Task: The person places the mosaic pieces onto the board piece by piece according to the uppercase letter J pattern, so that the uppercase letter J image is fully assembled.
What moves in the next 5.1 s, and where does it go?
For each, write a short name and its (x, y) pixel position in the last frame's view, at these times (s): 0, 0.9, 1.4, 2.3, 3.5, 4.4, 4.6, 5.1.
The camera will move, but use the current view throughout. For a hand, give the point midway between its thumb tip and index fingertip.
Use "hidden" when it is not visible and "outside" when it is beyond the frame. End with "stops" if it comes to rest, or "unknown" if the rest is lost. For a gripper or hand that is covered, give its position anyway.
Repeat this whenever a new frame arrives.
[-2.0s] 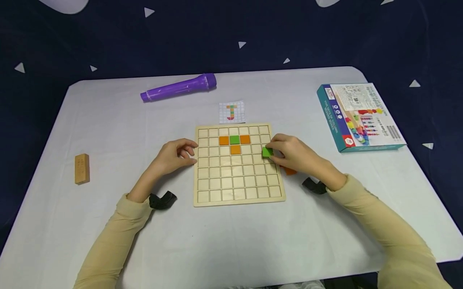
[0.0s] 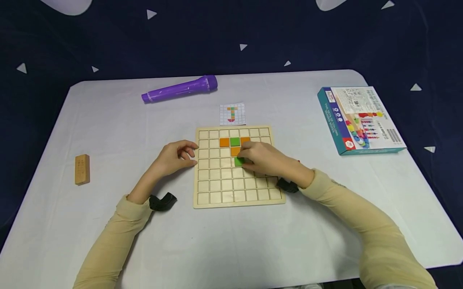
orange square tile: (291, 173) (291, 173) (291, 173) (291, 173) (290, 173) (276, 168) (268, 168) (252, 170)
right hand: (241, 163) (245, 159) (261, 154) (287, 164) (290, 175) (276, 169) (268, 169) (252, 171)

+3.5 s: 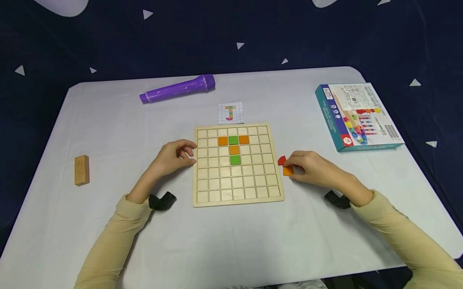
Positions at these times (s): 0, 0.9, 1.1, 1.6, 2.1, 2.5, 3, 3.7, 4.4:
orange square tile: (288, 170) (274, 166) (266, 166) (251, 168) (240, 171) (237, 172) stops
right hand: (288, 173) (274, 167) (266, 167) (251, 169) (241, 172) (239, 173) (238, 172) (241, 169) (270, 157)

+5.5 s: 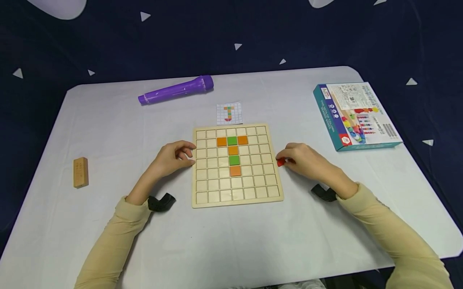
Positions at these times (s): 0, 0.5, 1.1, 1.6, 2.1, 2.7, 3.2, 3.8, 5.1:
red quarter-circle tile: (281, 162) (282, 161) (283, 161) (279, 161) (267, 165) (252, 172) (237, 180) (226, 183) (225, 182)
right hand: (282, 162) (282, 163) (283, 163) (279, 162) (268, 166) (253, 174) (238, 181) (231, 187) (228, 184)

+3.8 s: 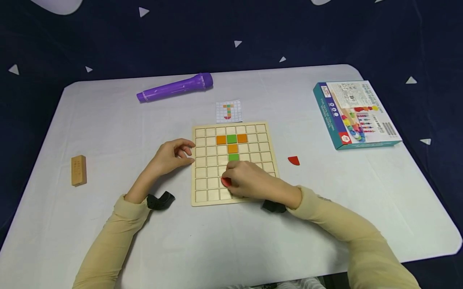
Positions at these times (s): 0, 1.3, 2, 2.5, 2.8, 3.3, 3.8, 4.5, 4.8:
right hand: (231, 185) (228, 183) (248, 173) (268, 167) (282, 164) (296, 162) (292, 162) (289, 163) (285, 164)

